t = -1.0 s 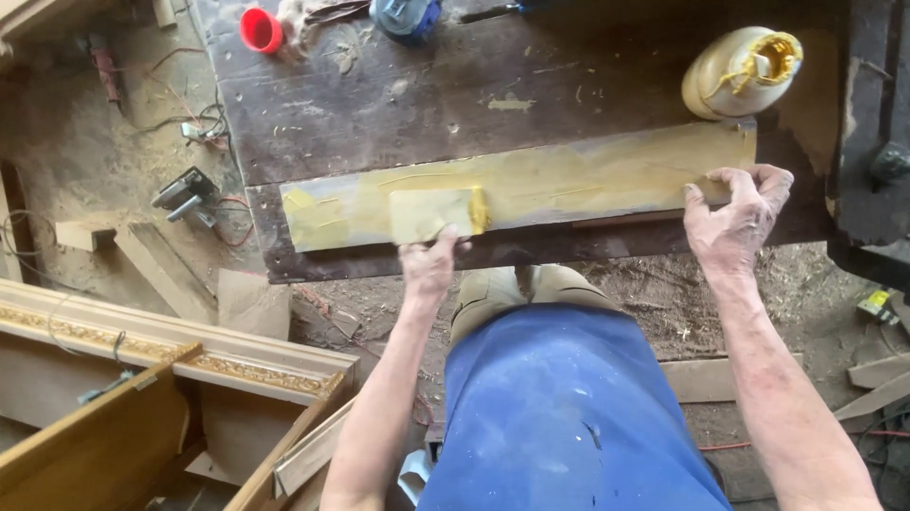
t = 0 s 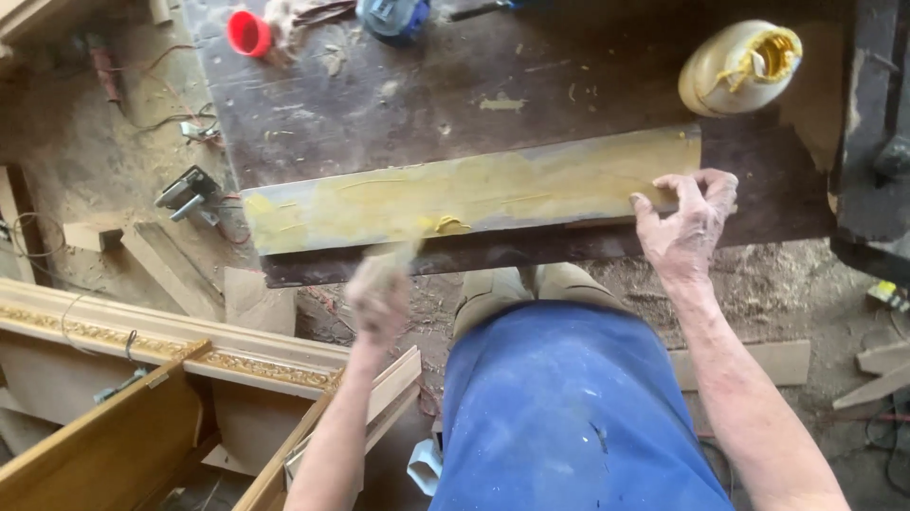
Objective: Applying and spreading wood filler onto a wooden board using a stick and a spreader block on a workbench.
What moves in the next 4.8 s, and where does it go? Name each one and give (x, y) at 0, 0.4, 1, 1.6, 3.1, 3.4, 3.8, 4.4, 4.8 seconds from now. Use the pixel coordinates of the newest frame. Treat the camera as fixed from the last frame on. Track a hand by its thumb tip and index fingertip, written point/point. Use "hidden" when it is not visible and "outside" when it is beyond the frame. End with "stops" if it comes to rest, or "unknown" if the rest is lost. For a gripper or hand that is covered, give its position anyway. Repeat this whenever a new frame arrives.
flat rectangular filler spreader: (394, 261) (507, 210) (512, 271) (493, 215) (588, 211) (569, 262) (491, 209) (600, 142) (633, 126)
thin wooden stick: (633, 219) (633, 219) (633, 219) (633, 219) (633, 219) (633, 219) (633, 219) (647, 257) (672, 289)
left hand: (409, 273)/(419, 261) (504, 232)/(494, 221) (501, 269)/(512, 256) (511, 234)/(498, 217) (577, 226)/(582, 212) (557, 250)/(570, 239) (513, 230)/(507, 218) (624, 170)/(617, 157) (636, 158)/(632, 148)
right hand: (637, 196)/(659, 187) (633, 194)/(658, 183) (637, 197)/(661, 188) (637, 199)/(662, 188) (646, 197)/(660, 187) (655, 210)/(662, 190) (667, 216)/(693, 185) (694, 213)/(721, 161) (696, 214)/(722, 157)

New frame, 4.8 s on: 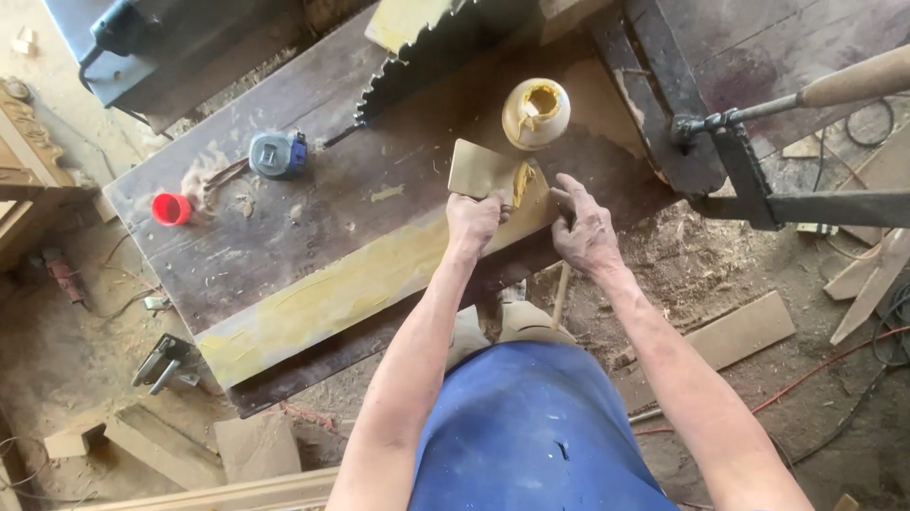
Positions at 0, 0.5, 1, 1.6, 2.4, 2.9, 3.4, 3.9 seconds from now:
flat rectangular filler spreader: (488, 173) (498, 183) (468, 204) (498, 189) (462, 278) (374, 286) (263, 431) (177, 391)
thin wooden stick: (563, 284) hidden hidden (594, 206) stops
left hand: (500, 195)/(496, 188) (514, 200)/(502, 197) (490, 217)/(475, 204) (518, 208)/(510, 205) (483, 291)/(476, 285) (390, 299)/(397, 299) (286, 430)/(290, 417) (196, 388)/(204, 384)
right hand: (559, 220)/(553, 173) (562, 217)/(558, 167) (583, 148)/(589, 125) (555, 228)/(560, 179) (509, 278)/(507, 275) (529, 164)/(582, 86) (510, 239)/(528, 186) (500, 225)/(517, 180)

